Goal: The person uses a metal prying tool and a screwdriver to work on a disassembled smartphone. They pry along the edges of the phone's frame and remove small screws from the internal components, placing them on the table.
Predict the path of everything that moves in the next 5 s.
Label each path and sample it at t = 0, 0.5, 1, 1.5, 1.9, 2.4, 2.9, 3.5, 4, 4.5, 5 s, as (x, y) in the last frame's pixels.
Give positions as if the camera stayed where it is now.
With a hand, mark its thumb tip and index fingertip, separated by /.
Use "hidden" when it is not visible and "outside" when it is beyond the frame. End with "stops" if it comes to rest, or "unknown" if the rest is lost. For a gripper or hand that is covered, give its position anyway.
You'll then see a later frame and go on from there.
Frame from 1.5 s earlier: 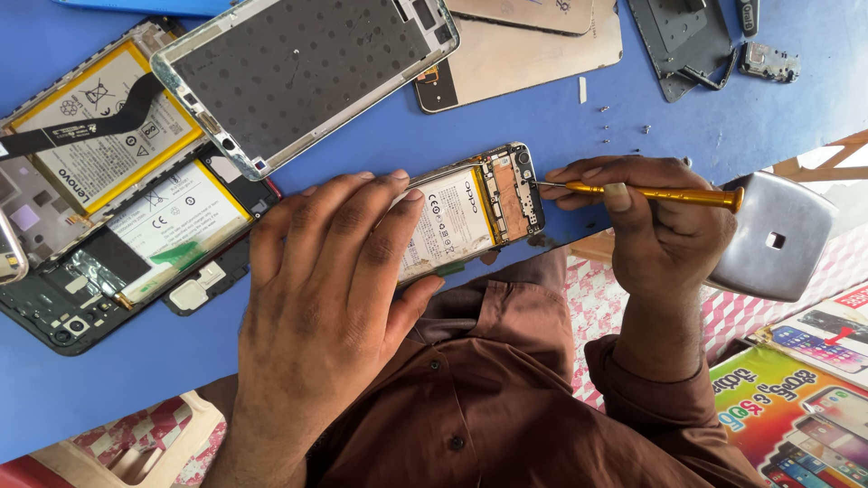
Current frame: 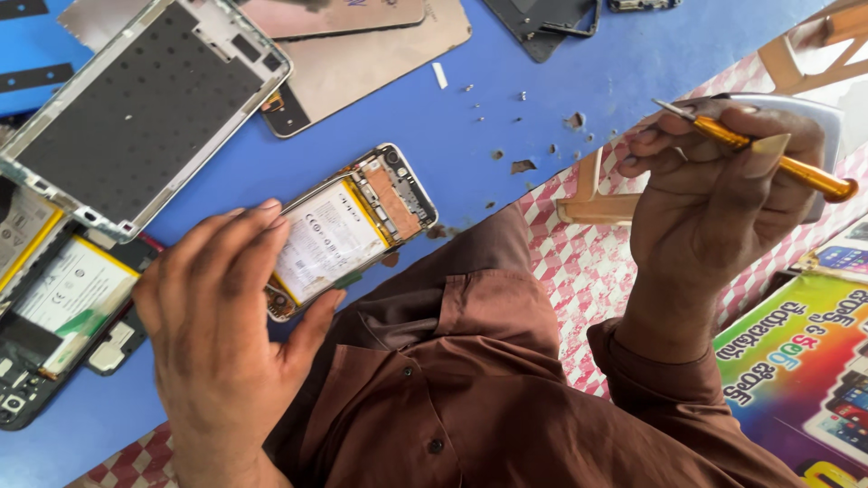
gold precision screwdriver: (759, 150) (722, 156) (536, 226) (485, 254) (481, 265) (479, 266) (754, 161) (629, 108) (578, 101) (634, 110) (611, 67)
left hand: (343, 290)/(279, 226) (345, 287)/(276, 224) (341, 303)/(246, 237) (332, 293)/(242, 233) (329, 289)/(245, 232) (333, 290)/(243, 229) (343, 292)/(254, 223) (351, 297)/(266, 220) (344, 291)/(273, 225) (337, 294)/(269, 230) (342, 290)/(271, 221)
right hand: (775, 157)/(725, 131) (717, 162)/(697, 128) (506, 227)/(512, 203) (445, 229)/(459, 225) (454, 220)/(445, 229) (461, 223)/(436, 227) (802, 206)/(760, 144) (581, 101)/(587, 76) (521, 99)/(547, 110) (649, 118)/(601, 67) (580, 89)/(571, 82)

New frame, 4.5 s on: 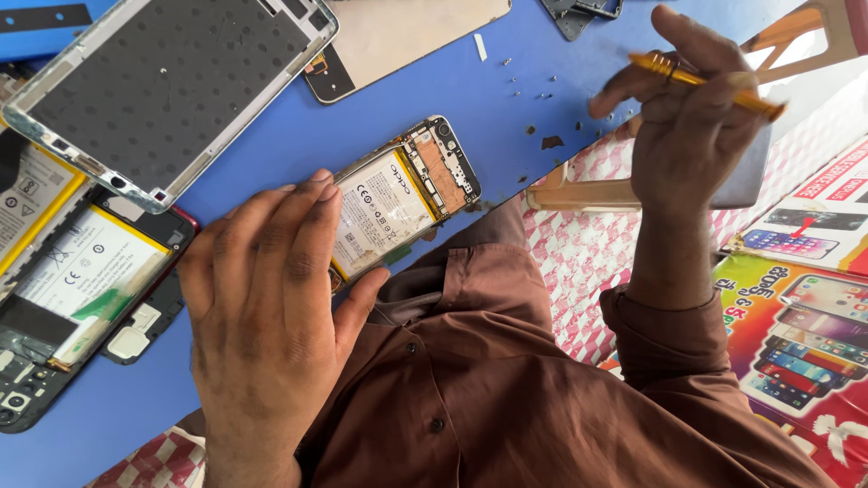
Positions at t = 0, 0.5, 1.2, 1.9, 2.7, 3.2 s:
gold precision screwdriver: (694, 80) (658, 41) (640, 33) (660, 34) (682, 166) (674, 188)
tiny silver screw: (552, 79) (552, 79) (554, 73) (574, 72) hidden hidden
left hand: (384, 265)/(326, 192) (387, 262)/(325, 184) (390, 263)/(325, 184) (392, 267)/(329, 190) (562, 225)/(549, 191) (542, 227)/(536, 216)
right hand: (720, 86)/(657, 39) (628, 61)/(612, 56) (625, 56)/(601, 54) (658, 56)/(623, 47) (678, 178)/(631, 168) (650, 195)/(612, 190)

